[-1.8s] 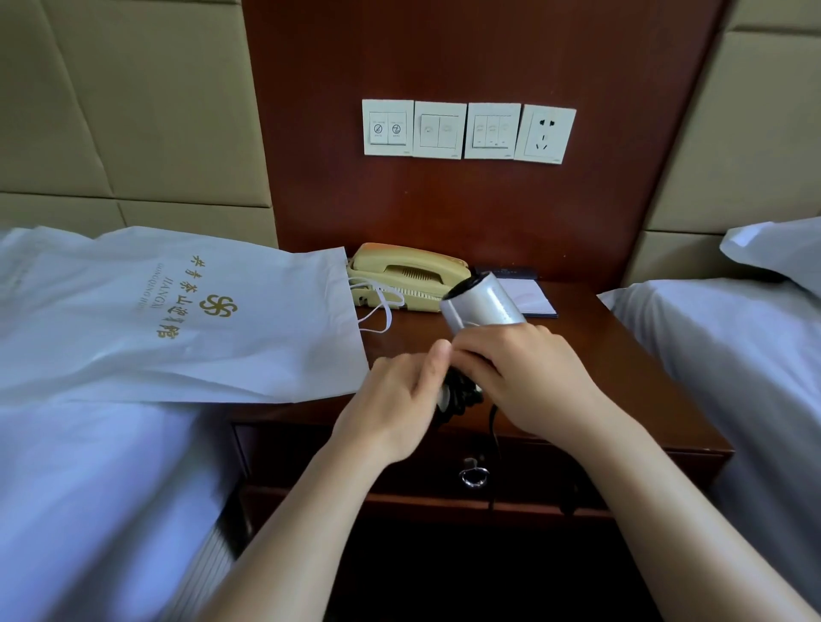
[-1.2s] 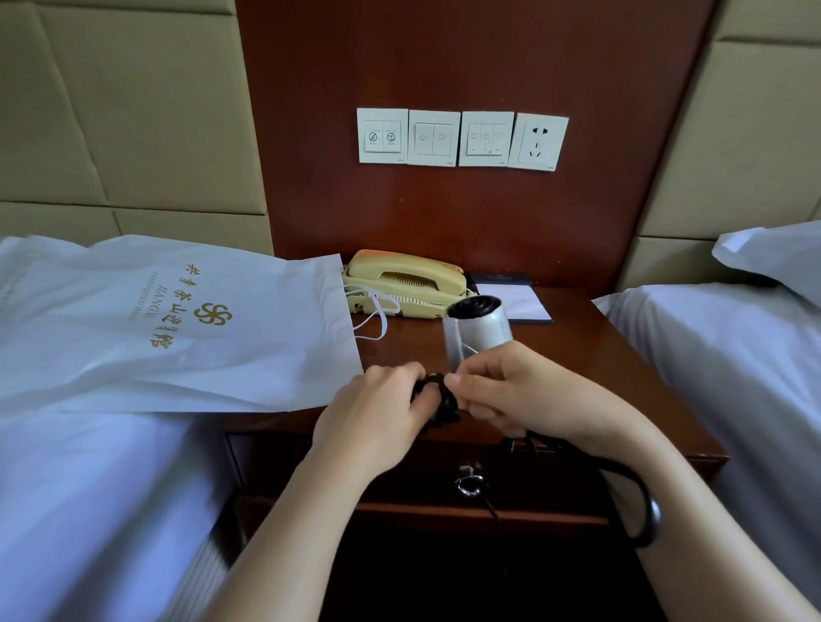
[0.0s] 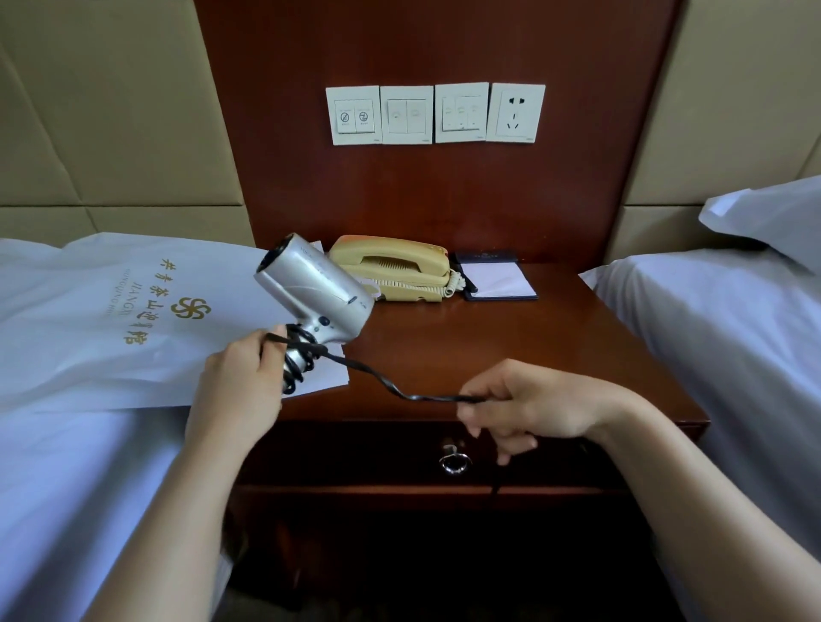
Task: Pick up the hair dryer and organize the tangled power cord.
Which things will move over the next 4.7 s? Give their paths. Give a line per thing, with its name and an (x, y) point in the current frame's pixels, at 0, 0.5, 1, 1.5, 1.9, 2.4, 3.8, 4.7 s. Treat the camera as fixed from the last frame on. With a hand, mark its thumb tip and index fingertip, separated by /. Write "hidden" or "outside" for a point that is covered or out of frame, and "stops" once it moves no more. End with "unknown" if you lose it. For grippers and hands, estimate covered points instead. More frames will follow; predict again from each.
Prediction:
silver hair dryer with black cord: (314, 321) (407, 383) (470, 431) (430, 334) (341, 303) (334, 310) (448, 386) (409, 393)
left hand: (279, 321)/(291, 346) (347, 375)/(358, 408) (407, 408)/(397, 428) (380, 352)/(394, 398) (327, 339)/(362, 346) (315, 316)/(349, 343) (427, 371)/(407, 415) (358, 378)/(375, 395)
right hand: (455, 414)/(478, 433) (513, 279)/(506, 311) (536, 287)/(524, 314) (534, 338)/(542, 366) (476, 393)/(495, 414) (428, 391)/(454, 403) (413, 329)/(421, 348) (477, 320)/(501, 358)

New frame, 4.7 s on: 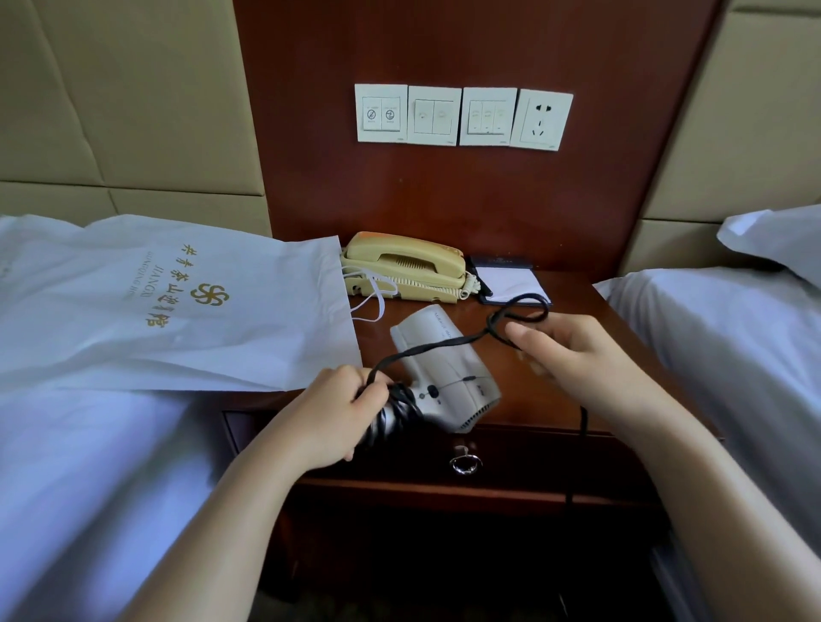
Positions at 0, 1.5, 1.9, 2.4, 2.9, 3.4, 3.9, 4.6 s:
silver hair dryer with black cord: (428, 391) (453, 382) (456, 366) (422, 351) (494, 418) (507, 428) (389, 306) (440, 332)
left hand: (378, 373)/(392, 392) (417, 363)/(409, 412) (427, 363)/(415, 406) (383, 360)/(388, 369) (437, 381)/(429, 411) (462, 403)/(458, 434) (359, 334)/(397, 353) (403, 327)/(428, 366)
right hand: (503, 323)/(525, 361) (528, 318)/(497, 363) (436, 398)/(420, 437) (428, 385)/(456, 423) (468, 341)/(535, 351) (532, 286)/(550, 330) (462, 376)/(484, 417) (438, 349)/(465, 378)

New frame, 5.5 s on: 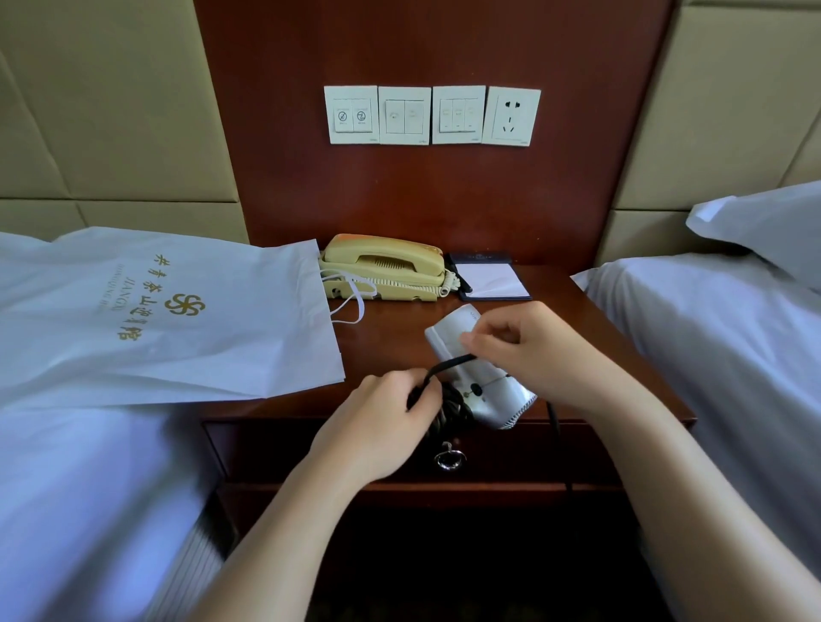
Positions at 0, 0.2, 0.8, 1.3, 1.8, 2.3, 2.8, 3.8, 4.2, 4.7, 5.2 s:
silver hair dryer with black cord: (472, 389) (459, 388) (508, 416) (393, 316) (370, 316) (428, 342) (472, 400) (443, 347) (430, 325) (455, 328) (447, 304)
left hand: (441, 374)/(448, 402) (418, 373)/(423, 401) unknown
right hand: (457, 332)/(480, 364) (486, 318)/(510, 355) (520, 297)/(549, 334) (475, 342)/(497, 381) (401, 402)/(433, 425) (412, 371)/(435, 395) (435, 343)/(432, 359) (491, 336)/(489, 369) (434, 366)/(478, 388) (437, 339)/(458, 372) (454, 315)/(471, 358)

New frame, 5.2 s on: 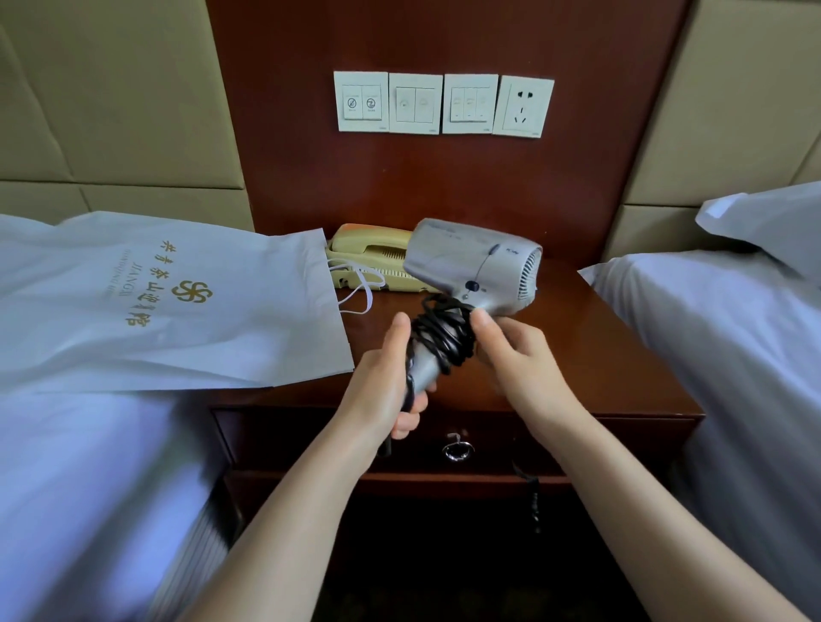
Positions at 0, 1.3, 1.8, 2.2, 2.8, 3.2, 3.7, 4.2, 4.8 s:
silver hair dryer with black cord: (462, 295) (471, 321) (498, 383) (501, 380) (549, 395) (416, 252) (369, 270) (441, 295) (455, 315)
left hand: (404, 308)/(432, 389) (406, 308)/(417, 391) (475, 390)/(431, 412) (439, 364)/(412, 412) (463, 367)/(435, 425) (374, 307)/(409, 354) (322, 307)/(342, 356) (406, 324)/(388, 336) (420, 340)/(402, 321)
right hand: (469, 307)/(485, 350) (412, 356)/(421, 370) (440, 343)/(483, 346) (479, 318)/(531, 343) (559, 305)/(561, 317) (489, 349)/(495, 380) (424, 382)/(423, 380) (466, 307)/(459, 297) (437, 330)/(445, 330)

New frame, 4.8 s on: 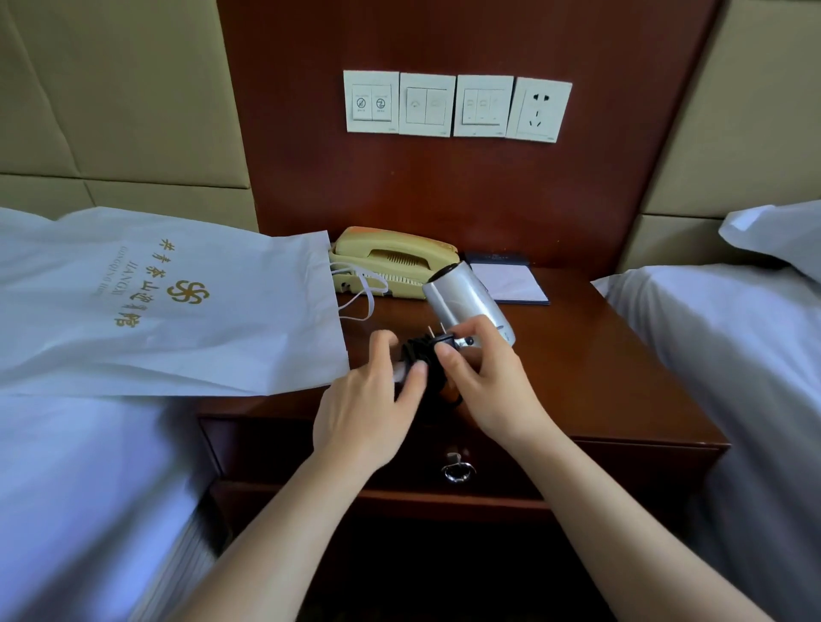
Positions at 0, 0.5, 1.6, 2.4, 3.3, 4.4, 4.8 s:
silver hair dryer with black cord: (459, 327) (438, 329) (422, 339) (437, 343) (417, 347) stops
left hand: (421, 353)/(402, 331) (403, 365)/(406, 345) (420, 367)/(417, 364) (436, 367)/(442, 365) (447, 377)/(429, 389) (427, 361)/(432, 364) (429, 350)/(436, 356)
right hand: (439, 342)/(448, 343) (434, 353)/(434, 346) (439, 349)/(443, 358) (455, 361)/(432, 342) (452, 374)/(439, 365) (449, 369)/(437, 364) (454, 359)/(437, 362)

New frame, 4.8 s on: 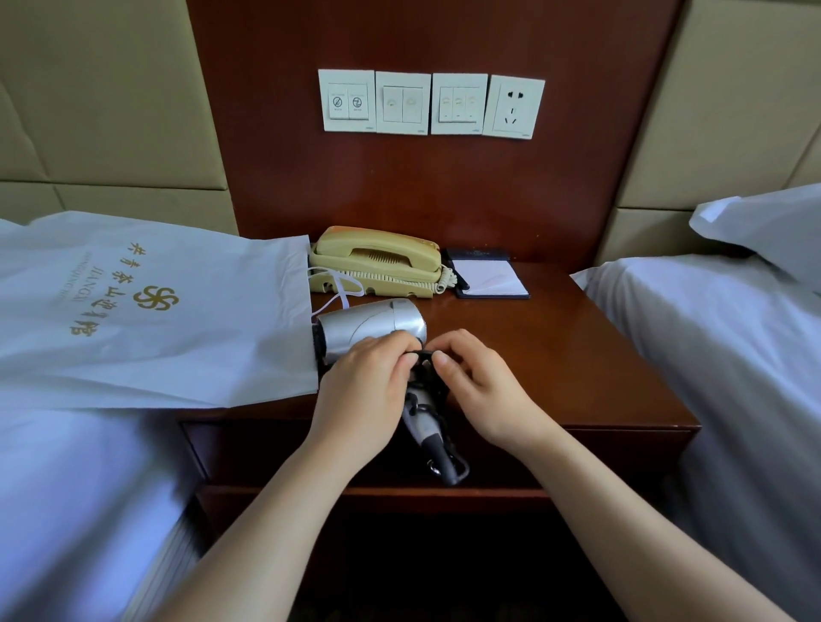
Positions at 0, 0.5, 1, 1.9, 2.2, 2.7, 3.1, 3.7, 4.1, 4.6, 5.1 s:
silver hair dryer with black cord: (400, 344) (400, 343) (403, 339) (390, 345) (394, 343) (422, 346) (435, 351) (466, 340) (496, 320) stops
left hand: (410, 346)/(417, 351) (417, 350)/(427, 353) (407, 350)/(417, 348) (410, 425)/(401, 422) (400, 380)/(392, 410) (394, 349)/(406, 412) (386, 362)/(398, 415) (421, 334)/(446, 387) (475, 345)/(472, 370) (465, 352)/(462, 354) (307, 354)/(295, 337)
right hand: (434, 354)/(419, 358) (441, 351)/(426, 352) (434, 355)/(428, 336) (410, 371)/(414, 387) (412, 359)/(417, 386) (390, 384)/(386, 355) (403, 377)/(401, 368) (477, 341)/(459, 350) (497, 343)/(494, 324) (512, 331)/(512, 316) (375, 356)/(367, 360)

